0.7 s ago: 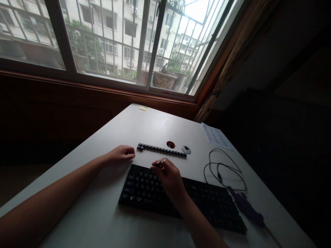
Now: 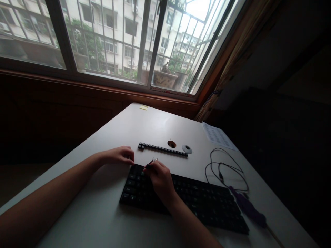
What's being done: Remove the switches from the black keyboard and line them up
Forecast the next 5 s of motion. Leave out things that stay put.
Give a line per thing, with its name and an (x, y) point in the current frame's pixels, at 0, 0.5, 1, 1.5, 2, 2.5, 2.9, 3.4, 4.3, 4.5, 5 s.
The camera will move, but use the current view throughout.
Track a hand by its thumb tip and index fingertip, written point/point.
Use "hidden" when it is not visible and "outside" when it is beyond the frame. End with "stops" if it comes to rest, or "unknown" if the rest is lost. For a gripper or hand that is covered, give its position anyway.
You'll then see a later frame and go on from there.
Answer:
black-handled wire keycap puller: (149, 166) (156, 160) (157, 160) (158, 160) (160, 160) (161, 159) (162, 159) (161, 160) (154, 169) (158, 165) (153, 151)
small black keycap: hidden (144, 166) (145, 164) (144, 168) (144, 165) (144, 163) (142, 163) (143, 163) (144, 163) (147, 161) (148, 152)
left hand: (134, 165)/(133, 164) (138, 163)/(140, 163) (143, 165)/(149, 162) (141, 170)/(148, 163) (141, 166)/(146, 160) (141, 164)/(145, 159) (141, 162)/(145, 158) (141, 164)/(141, 159) (141, 162)/(142, 164) (142, 160)/(142, 165) (135, 147)/(131, 154)
right hand: (147, 168)/(147, 170) (152, 162)/(151, 163) (152, 163)/(152, 162) (153, 163)/(154, 162) (155, 162)/(156, 161) (155, 162)/(155, 161) (156, 160)/(156, 160) (159, 161)/(157, 162) (145, 168)/(145, 164) (149, 163)/(149, 161) (149, 154)/(149, 153)

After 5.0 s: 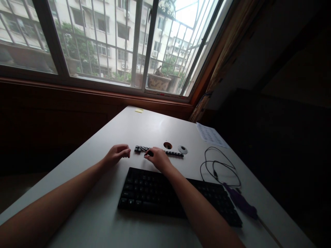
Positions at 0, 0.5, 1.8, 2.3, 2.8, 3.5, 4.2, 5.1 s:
black-handled wire keycap puller: (150, 153) (148, 152) (148, 157) (149, 157) (159, 154) (154, 169) (149, 171) (159, 164)
left hand: (131, 150)/(128, 157) (131, 149)/(128, 156) (131, 148)/(129, 155) (131, 148)/(130, 155) (133, 150)/(130, 157) (137, 166)/(135, 167) (137, 170)/(136, 171) (141, 165)/(142, 167)
right hand: (146, 157)/(146, 155) (144, 155)/(143, 153) (145, 159)/(142, 151) (145, 158)/(143, 151) (158, 150)/(155, 156) (148, 168)/(146, 169) (143, 175)/(146, 176) (152, 167)/(152, 167)

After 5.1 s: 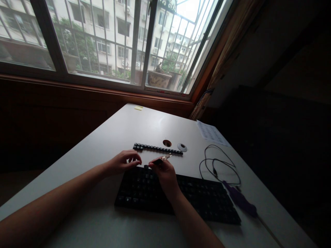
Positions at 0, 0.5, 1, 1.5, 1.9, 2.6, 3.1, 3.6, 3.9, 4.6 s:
black-handled wire keycap puller: (158, 162) (158, 164) (157, 164) (160, 161) (163, 159) (164, 159) (164, 158) (164, 162) (163, 162) (160, 165)
small black keycap: (146, 167) (145, 166) (143, 169) (139, 160) stops
left hand: (139, 163)/(140, 164) (142, 167)/(146, 162) (141, 172)/(146, 164) (138, 161)/(139, 158) stops
right hand: (150, 164)/(150, 165) (149, 167)/(148, 166) (149, 168)/(148, 166) (154, 163)/(154, 165) (157, 161)/(155, 161) (160, 161)/(157, 159) (161, 161)/(159, 161) (159, 162)/(156, 162) (158, 162)/(155, 162) (155, 164)/(151, 162)

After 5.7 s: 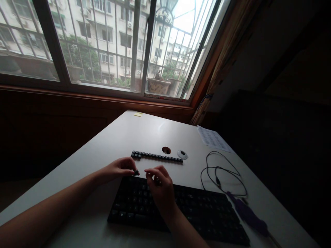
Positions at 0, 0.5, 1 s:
black-handled wire keycap puller: (155, 179) (149, 183) (148, 183)
right hand: (150, 176)/(145, 173) (143, 180)/(140, 175) (142, 182)/(140, 177)

